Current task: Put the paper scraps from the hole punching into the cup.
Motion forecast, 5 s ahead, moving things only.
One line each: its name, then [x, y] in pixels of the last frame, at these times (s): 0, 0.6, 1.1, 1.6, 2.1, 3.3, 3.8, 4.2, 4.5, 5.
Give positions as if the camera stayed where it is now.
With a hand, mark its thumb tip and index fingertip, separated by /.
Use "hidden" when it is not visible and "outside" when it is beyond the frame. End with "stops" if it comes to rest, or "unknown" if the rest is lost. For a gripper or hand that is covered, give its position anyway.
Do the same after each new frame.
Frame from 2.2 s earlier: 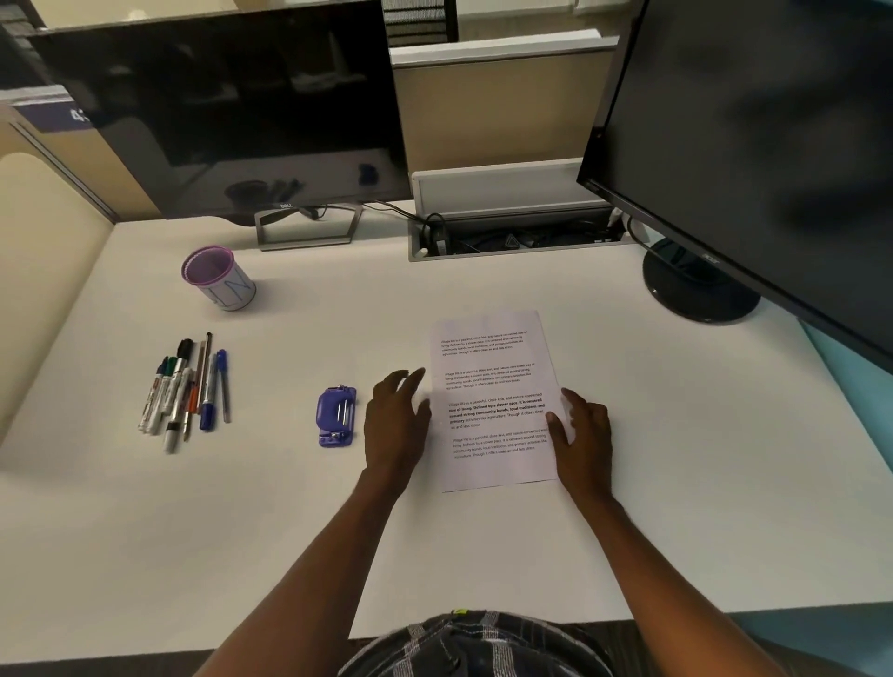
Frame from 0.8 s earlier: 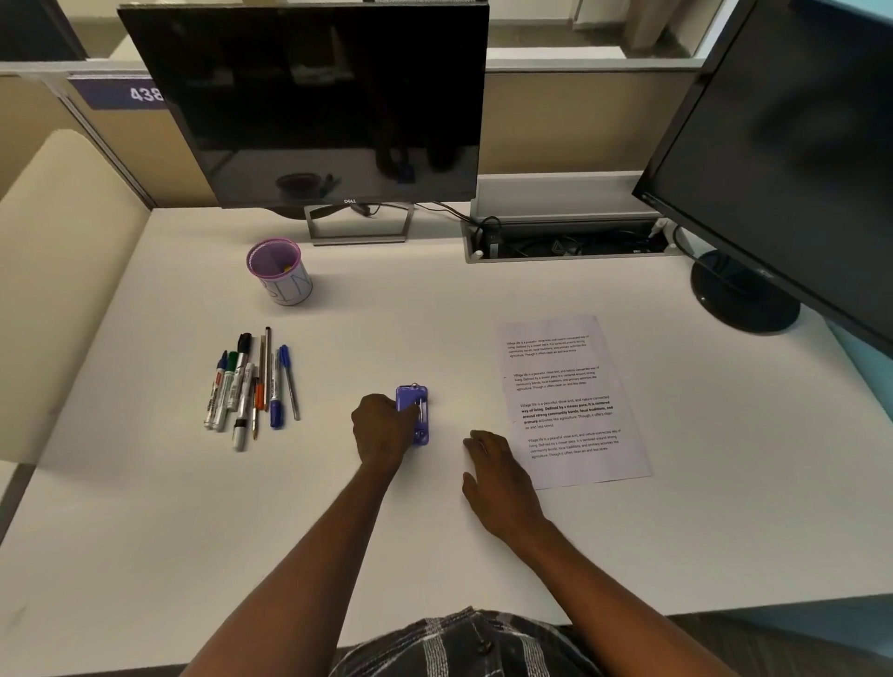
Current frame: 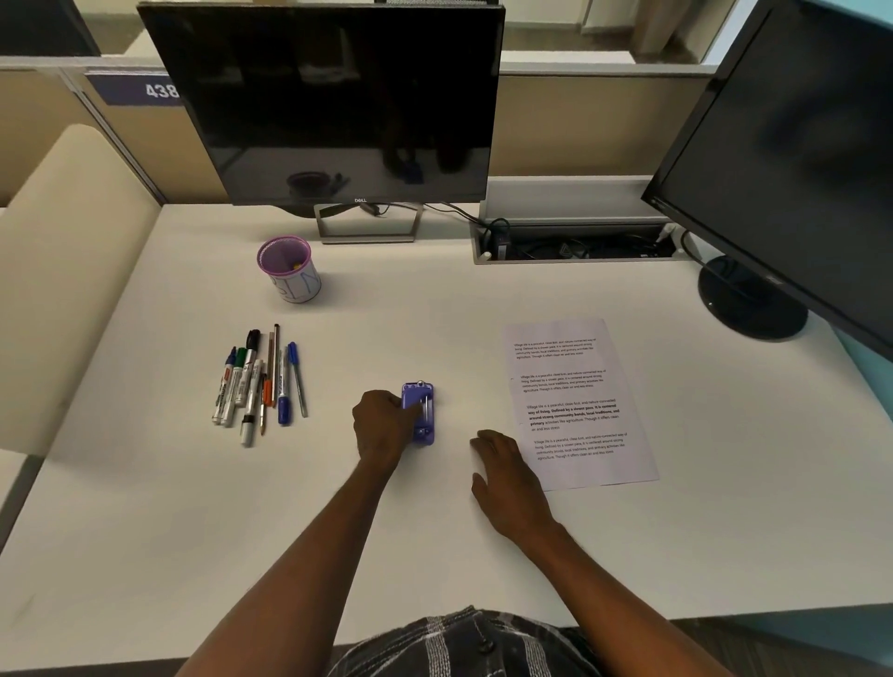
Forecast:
purple hole punch: [419, 413] [360, 402] [391, 404] [354, 387] stops
left hand: [415, 412]/[404, 423] [358, 398]/[348, 408] [389, 401]/[375, 410] [354, 385]/[342, 394] [347, 380]/[331, 381] [411, 438]/[397, 403] stops
right hand: [477, 471]/[478, 434] [478, 474]/[475, 441] [476, 473]/[476, 439] [471, 472]/[474, 441] [466, 470]/[472, 442] [427, 392]/[426, 394] [438, 390]/[435, 392] [431, 387]/[435, 394] [435, 383]/[428, 381] [407, 341]/[403, 346]

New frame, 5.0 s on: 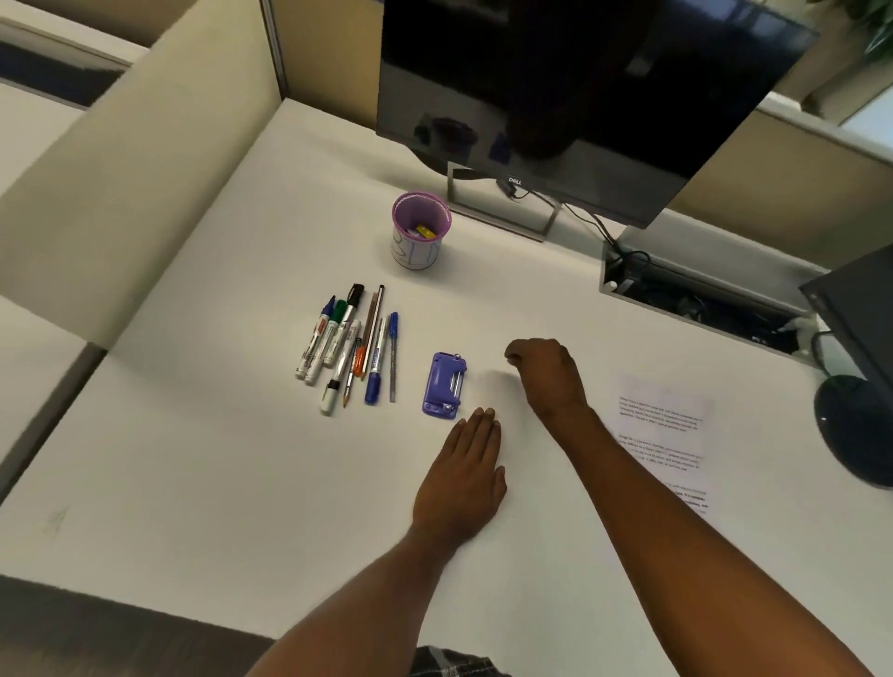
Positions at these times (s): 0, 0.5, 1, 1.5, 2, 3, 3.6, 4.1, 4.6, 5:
right hand: [528, 363]/[519, 365] [438, 199]/[437, 201] [432, 187]/[430, 186] [473, 215]/[477, 209] [537, 349]/[531, 345] [531, 419]/[531, 419] [556, 389]/[549, 392] [528, 277]/[524, 279] [441, 197]/[435, 194] [459, 201]/[455, 200]

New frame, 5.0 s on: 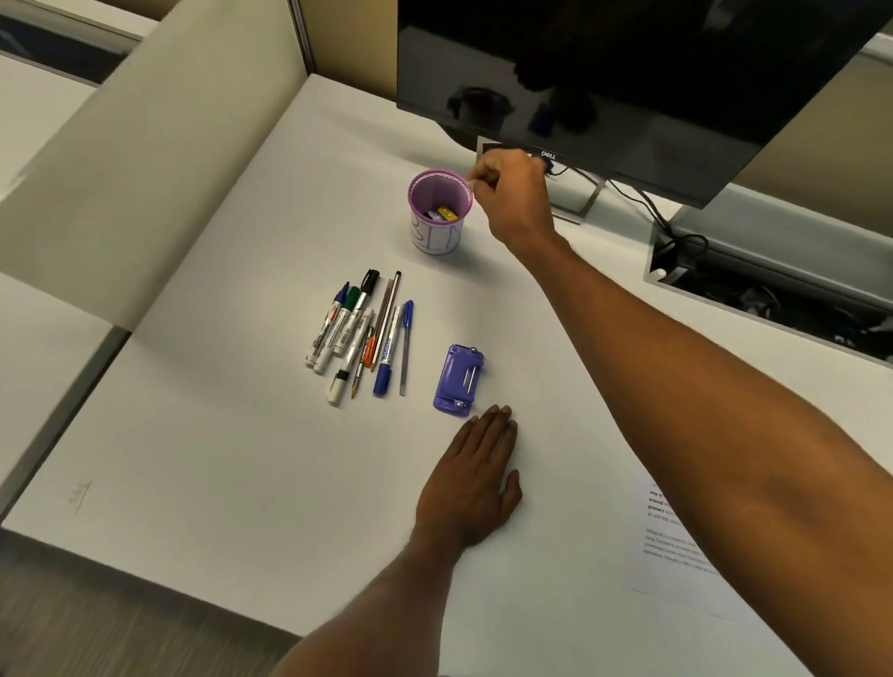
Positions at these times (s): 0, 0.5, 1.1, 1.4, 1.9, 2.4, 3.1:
right hand: [477, 178]/[473, 177] [562, 353]/[558, 352] [564, 405]/[564, 403] [568, 395]/[563, 400] [598, 405]/[562, 396] [546, 275]/[540, 280] [458, 178]/[450, 178]

